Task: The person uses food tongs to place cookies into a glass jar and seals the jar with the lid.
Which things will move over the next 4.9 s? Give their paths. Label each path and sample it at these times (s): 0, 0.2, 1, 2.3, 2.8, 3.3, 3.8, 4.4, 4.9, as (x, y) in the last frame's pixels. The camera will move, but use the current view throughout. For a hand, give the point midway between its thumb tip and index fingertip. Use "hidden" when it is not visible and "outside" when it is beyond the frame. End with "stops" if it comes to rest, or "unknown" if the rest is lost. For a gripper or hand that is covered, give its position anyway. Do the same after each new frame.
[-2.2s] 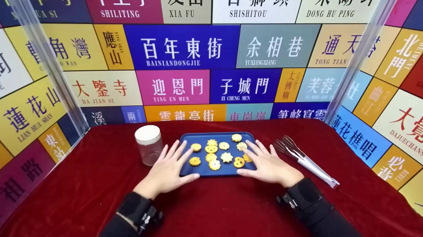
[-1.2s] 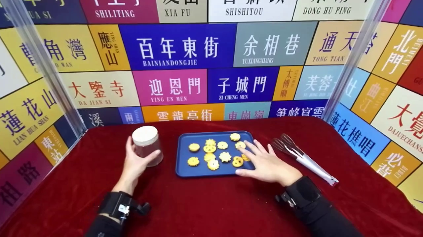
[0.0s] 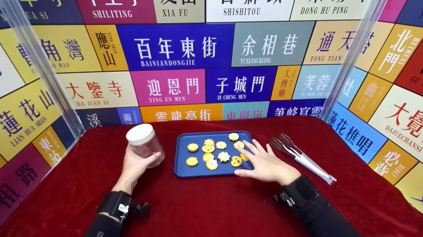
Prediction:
clear glass jar: (147, 148) (152, 148) (206, 173) (211, 183) stops
white round jar lid: (140, 134) (148, 134) (206, 158) (211, 168) stops
left hand: (154, 143) (161, 142) (217, 168) (221, 177) stops

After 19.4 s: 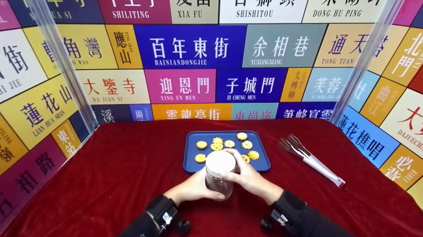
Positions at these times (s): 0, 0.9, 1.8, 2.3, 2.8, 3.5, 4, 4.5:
white round jar lid: (221, 163) (221, 162) (220, 162) (221, 162) (220, 162) (220, 162) (221, 160) (235, 145)
right hand: (224, 159) (225, 159) (226, 158) (225, 158) (225, 159) (224, 162) (224, 158) (238, 144)

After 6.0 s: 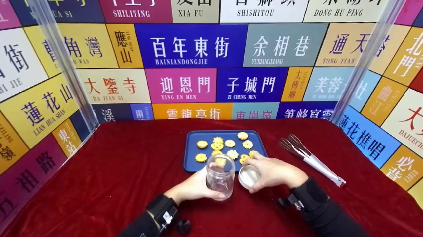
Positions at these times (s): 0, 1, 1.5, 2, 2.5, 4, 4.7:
white round jar lid: (250, 177) (248, 186) (249, 186) stops
metal food tongs with white handles: (313, 160) (313, 160) (313, 160) (313, 160) (313, 160) (312, 158) (301, 146)
right hand: (250, 178) (252, 187) (251, 186) (272, 152) (310, 146) (310, 156) (296, 145)

